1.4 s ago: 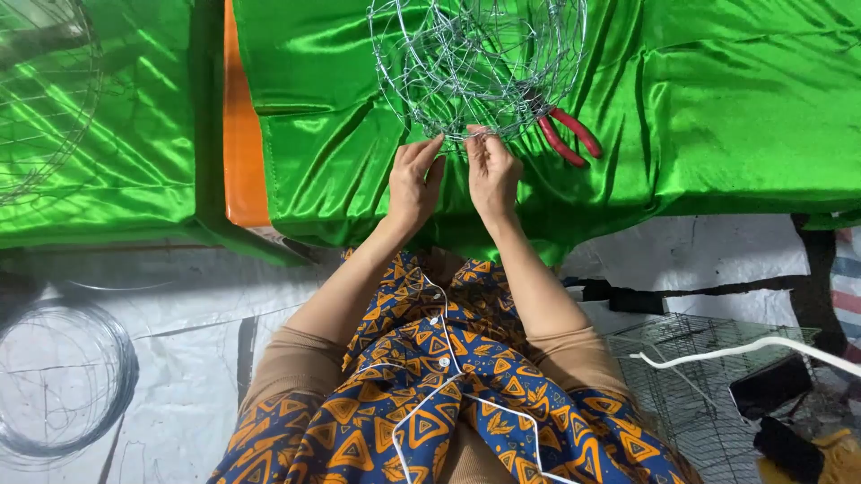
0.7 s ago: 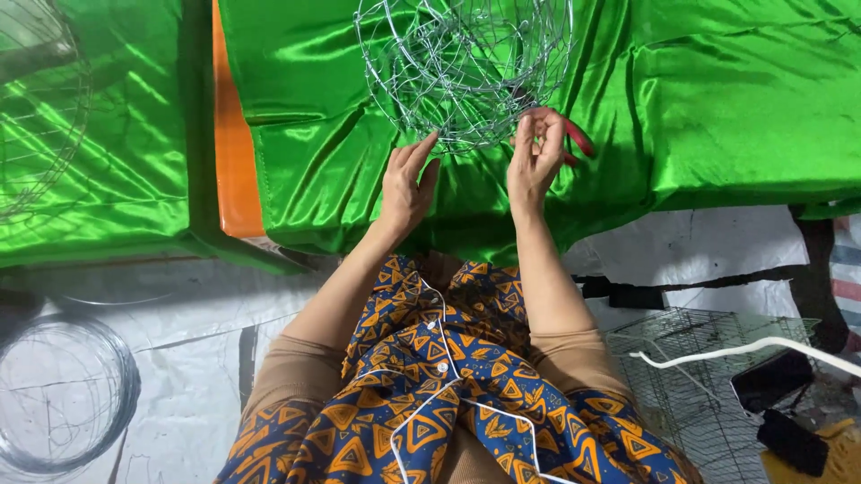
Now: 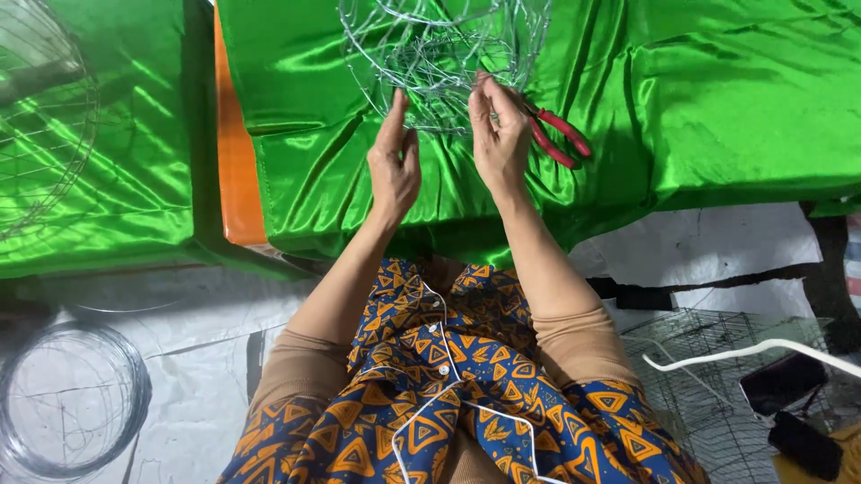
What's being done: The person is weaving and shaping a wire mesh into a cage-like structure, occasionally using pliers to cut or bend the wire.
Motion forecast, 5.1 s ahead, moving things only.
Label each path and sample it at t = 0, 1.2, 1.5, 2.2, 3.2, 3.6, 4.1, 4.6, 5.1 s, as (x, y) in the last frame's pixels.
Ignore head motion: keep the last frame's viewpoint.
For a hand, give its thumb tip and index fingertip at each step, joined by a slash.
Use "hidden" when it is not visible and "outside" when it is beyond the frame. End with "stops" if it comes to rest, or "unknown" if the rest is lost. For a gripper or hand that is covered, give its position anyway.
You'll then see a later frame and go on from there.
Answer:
wire mesh cage: (444, 47) (469, 45) (474, 47) (467, 51) (475, 49) (481, 51) (486, 52) (480, 59) (475, 57)
left hand: (411, 139)/(400, 92) (420, 118)/(416, 82) (436, 110)/(432, 85) (426, 119)/(430, 108) (410, 136)/(413, 121) (375, 133)/(368, 107) (429, 100)/(407, 57) (453, 86)/(412, 26) (434, 73)/(394, 18)
right hand: (472, 96)/(473, 75) (450, 116)/(518, 75) (451, 121)/(521, 90) (449, 139)/(490, 130) (462, 148)/(477, 145) (474, 147)/(497, 121) (477, 165)/(496, 134) (476, 171)/(490, 142) (475, 169)/(489, 142)

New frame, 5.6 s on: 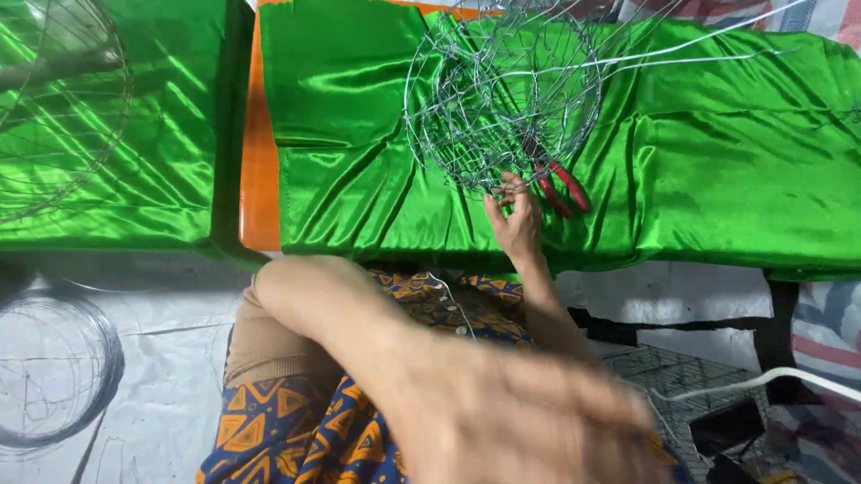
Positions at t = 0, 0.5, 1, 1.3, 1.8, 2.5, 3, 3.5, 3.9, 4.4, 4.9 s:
wire mesh cage: (504, 94) (500, 90) (478, 88) (473, 94) (472, 96) (472, 96) (470, 97) (476, 94) (472, 97) (466, 91) (475, 98)
left hand: outside outside (477, 175)/(428, 94) (448, 157)/(416, 98) (462, 166)/(464, 131) (490, 154)/(482, 107) (492, 153)/(481, 138) (493, 144)/(479, 145) (483, 131)/(471, 139) (458, 101)/(454, 106) (428, 78)/(427, 76)
right hand: (486, 195)/(501, 176) (483, 195)/(496, 177) (428, 209)/(438, 186) (456, 216)/(455, 222) (478, 130)/(487, 108) (496, 122)/(504, 98) (508, 105)/(515, 103) (505, 91)/(511, 92) (598, 97)/(601, 84) (582, 89)/(556, 79) (530, 134)/(545, 120)

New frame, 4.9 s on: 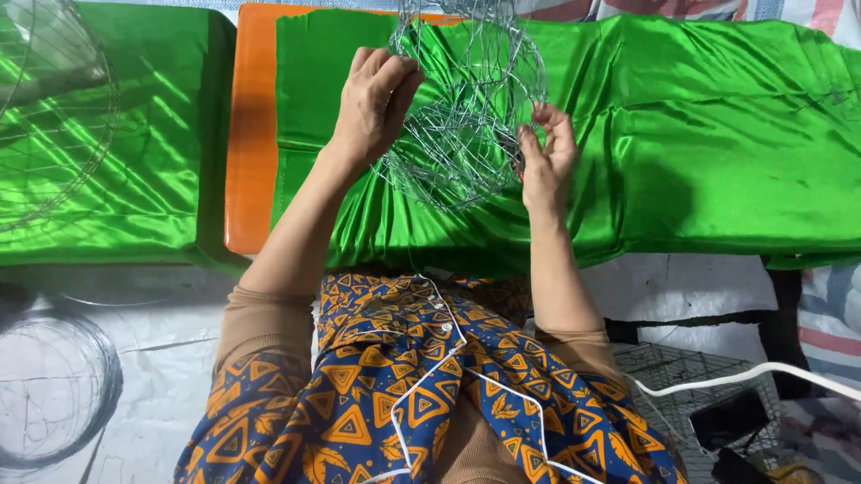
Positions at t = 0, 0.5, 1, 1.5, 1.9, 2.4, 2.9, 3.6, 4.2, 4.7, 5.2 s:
wire mesh cage: (464, 94) (459, 107) (456, 109) (454, 110) (455, 112) (457, 112) (455, 110) (451, 111) (453, 113) stops
left hand: (418, 74)/(417, 72) (419, 112)/(397, 102) (451, 141)/(451, 132) (436, 121)/(431, 124) (429, 114)/(426, 113) (443, 147)/(435, 129) (434, 135)/(420, 122) (416, 111)/(416, 106) (432, 111)/(432, 111) (443, 137)/(464, 122) (445, 132)/(444, 132)
right hand: (518, 129)/(532, 114) (522, 155)/(537, 133) (488, 154)/(484, 133) (458, 144)/(464, 146) (454, 144)/(461, 142) (464, 140)/(472, 138) (463, 137)/(476, 141) (465, 149)/(461, 142) (461, 151)/(456, 139) (455, 136)/(469, 139) (472, 145)/(475, 142)

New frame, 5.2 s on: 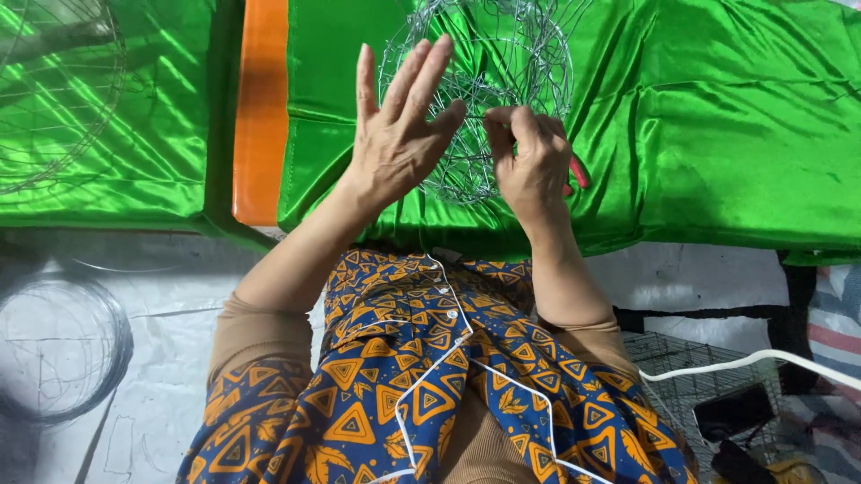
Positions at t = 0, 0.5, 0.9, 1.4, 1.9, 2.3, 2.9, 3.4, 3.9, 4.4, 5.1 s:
left hand: (462, 103)/(460, 103) (491, 121)/(470, 107) (461, 118)/(461, 95) (485, 116)/(462, 101) (458, 116)/(463, 95) (470, 115)/(472, 87) (483, 120)/(474, 80) (475, 115)/(470, 79) (424, 137)/(397, 105) (421, 179)/(395, 136) (419, 182)/(408, 138)
right hand: (489, 118)/(493, 114) (496, 124)/(514, 84) (493, 122)/(511, 93) (489, 128)/(506, 95) (490, 123)/(508, 91) (498, 117)/(502, 90) (505, 128)/(499, 82) (527, 117)/(533, 92) (546, 133)/(557, 116) (485, 130)/(486, 122) (479, 102)/(492, 110)

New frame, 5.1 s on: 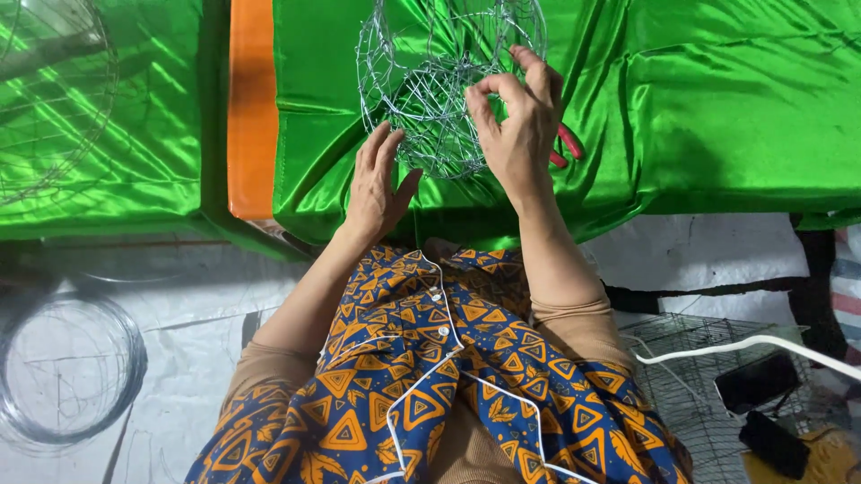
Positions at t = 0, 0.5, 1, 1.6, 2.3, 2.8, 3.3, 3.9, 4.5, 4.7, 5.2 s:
wire mesh cage: (452, 70) (447, 56) (447, 48) (455, 55) (435, 59) (398, 47) (506, 43) (627, 39) (664, 47) (663, 50) (669, 59)
green satin cloth: (573, 100) (573, 100) (573, 100) (573, 100) (573, 100) (573, 100) (573, 100) (579, 61) (558, 67) stops
left hand: (417, 174)/(401, 131) (417, 172)/(400, 128) (420, 172)/(401, 127) (410, 164)/(384, 120) (365, 120)/(342, 76) (301, 90)/(281, 43) (439, 110)/(417, 37) (377, 64)/(358, 34) (312, 29)/(274, 2) (296, 25)/(278, 14) outside
right hand: (468, 87)/(482, 94) (474, 82)/(482, 81) (478, 75)/(486, 78) (534, 72)/(564, 51) (505, 120)/(518, 80) (447, 136)/(500, 66) (584, 78)/(587, 61) (729, 96)/(711, 87) (771, 99)/(754, 83) (760, 103)/(751, 82) (752, 102)/(743, 103)

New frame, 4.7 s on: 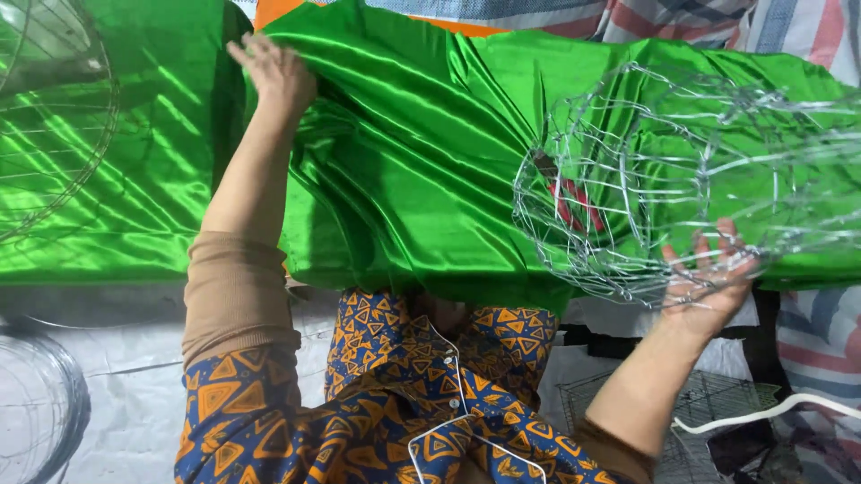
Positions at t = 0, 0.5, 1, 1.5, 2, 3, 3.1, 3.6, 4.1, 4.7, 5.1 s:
wire mesh cage: (662, 186) (664, 191) (660, 191) (678, 222) (659, 206) (629, 196) (623, 189) (578, 176) (439, 154) (397, 153) (398, 155)
green satin cloth: (558, 169) (558, 161) (535, 156) (530, 145) (539, 138) (529, 145) (524, 139) (496, 144) (565, 172) stops
red-handled pliers: (566, 195) (566, 195) (566, 195) (566, 195) (566, 195) (566, 195) (566, 195) (566, 195) (566, 195) (566, 195) (506, 157)
left hand: (297, 73)/(278, 58) (325, 13)/outside (461, 67)/(451, 30) (416, 10)/outside (312, 75)/(286, 29) (309, 4)/outside (308, 21)/outside (264, 190)/(244, 158) (317, 206)/(292, 160) (378, 229)/(316, 172) (376, 231)/(317, 174)
right hand: (746, 263)/(735, 231) (737, 256)/(726, 248) (725, 255)/(713, 247) (737, 290)/(723, 285) (720, 272)/(706, 265) (688, 245)/(687, 229) (680, 241)/(681, 227) (632, 242)/(637, 218) (513, 167)/(515, 159) (517, 156)/(537, 143) (505, 182)/(520, 179)

